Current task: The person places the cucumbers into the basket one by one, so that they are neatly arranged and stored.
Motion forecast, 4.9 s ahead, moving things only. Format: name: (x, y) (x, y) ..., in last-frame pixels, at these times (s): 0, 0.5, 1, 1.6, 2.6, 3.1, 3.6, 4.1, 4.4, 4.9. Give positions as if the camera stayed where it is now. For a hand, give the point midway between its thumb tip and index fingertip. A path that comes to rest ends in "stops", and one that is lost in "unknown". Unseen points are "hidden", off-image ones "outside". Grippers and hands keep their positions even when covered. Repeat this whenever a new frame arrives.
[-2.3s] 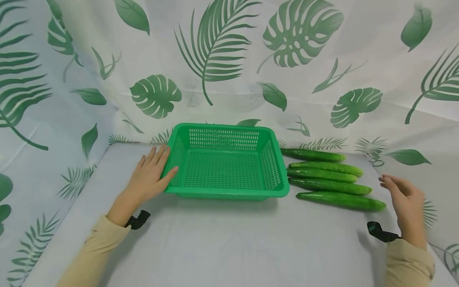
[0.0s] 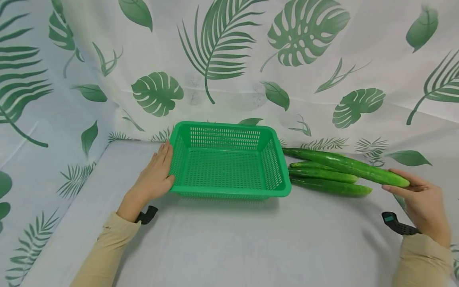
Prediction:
green cucumber: (351, 167) (336, 127) (281, 109) (232, 128) (225, 145) (225, 149) (223, 155) (224, 169) stops
right hand: (393, 177) (377, 139) (320, 115) (263, 128) (256, 144) (258, 146) (257, 140) (270, 129) (300, 124) (363, 141)

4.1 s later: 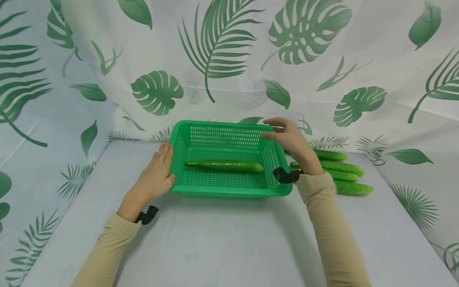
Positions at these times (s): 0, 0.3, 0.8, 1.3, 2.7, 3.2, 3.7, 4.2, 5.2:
green cucumber: (341, 187) (341, 187) (341, 187) (341, 187) (334, 186) (338, 186) (344, 169) (341, 159) (299, 119)
right hand: (271, 128) (301, 123) (364, 140) (377, 163) (359, 190) (369, 191) (379, 182) (376, 170) (336, 131)

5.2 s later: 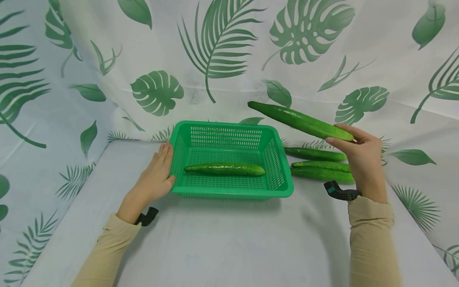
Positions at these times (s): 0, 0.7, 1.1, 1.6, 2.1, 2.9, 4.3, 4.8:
green cucumber: (301, 121) (252, 119) (235, 127) (227, 135) (225, 141) (225, 149) stops
right hand: (338, 132) (286, 122) (266, 126) (255, 132) (251, 136) (261, 145) (302, 128) (357, 136)

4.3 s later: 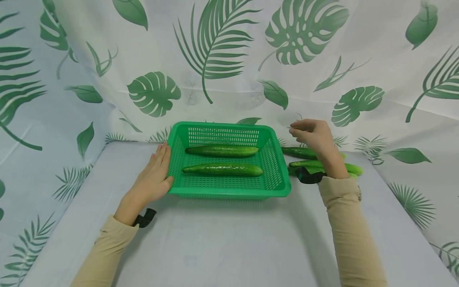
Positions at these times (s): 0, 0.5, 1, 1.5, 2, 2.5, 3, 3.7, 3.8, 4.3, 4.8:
green cucumber: (323, 171) (323, 171) (323, 171) (321, 174) (322, 175) (326, 169) (330, 143) (289, 111) (280, 109) (238, 121) (225, 144)
right hand: (299, 128) (353, 135) (360, 166) (347, 176) (346, 177) (355, 171) (366, 148) (329, 115) (319, 113) (274, 121) (257, 140)

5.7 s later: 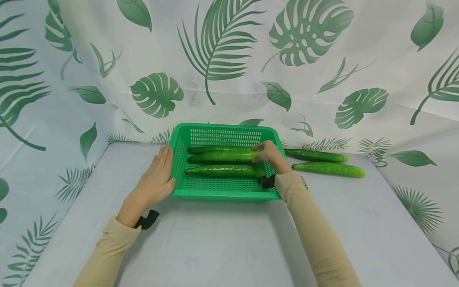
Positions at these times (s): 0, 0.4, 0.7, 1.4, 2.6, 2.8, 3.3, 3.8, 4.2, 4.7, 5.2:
green cucumber: (329, 168) (329, 168) (329, 168) (329, 168) (329, 168) (328, 166) (325, 169) (327, 169) (333, 153) (321, 136) (286, 134)
right hand: (259, 155) (260, 155) (261, 150) (288, 134) (366, 166) (361, 170) (353, 176) (354, 175) (364, 160) (358, 143) (326, 138)

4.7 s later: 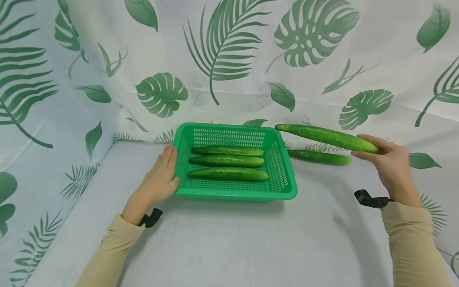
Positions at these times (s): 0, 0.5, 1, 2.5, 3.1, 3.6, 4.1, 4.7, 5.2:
green cucumber: (328, 136) (293, 135) (252, 149) (228, 178) (228, 180) stops
right hand: (362, 144) (329, 139) (286, 149) (262, 177) (263, 179) (264, 181) (266, 174) (295, 148) (346, 129)

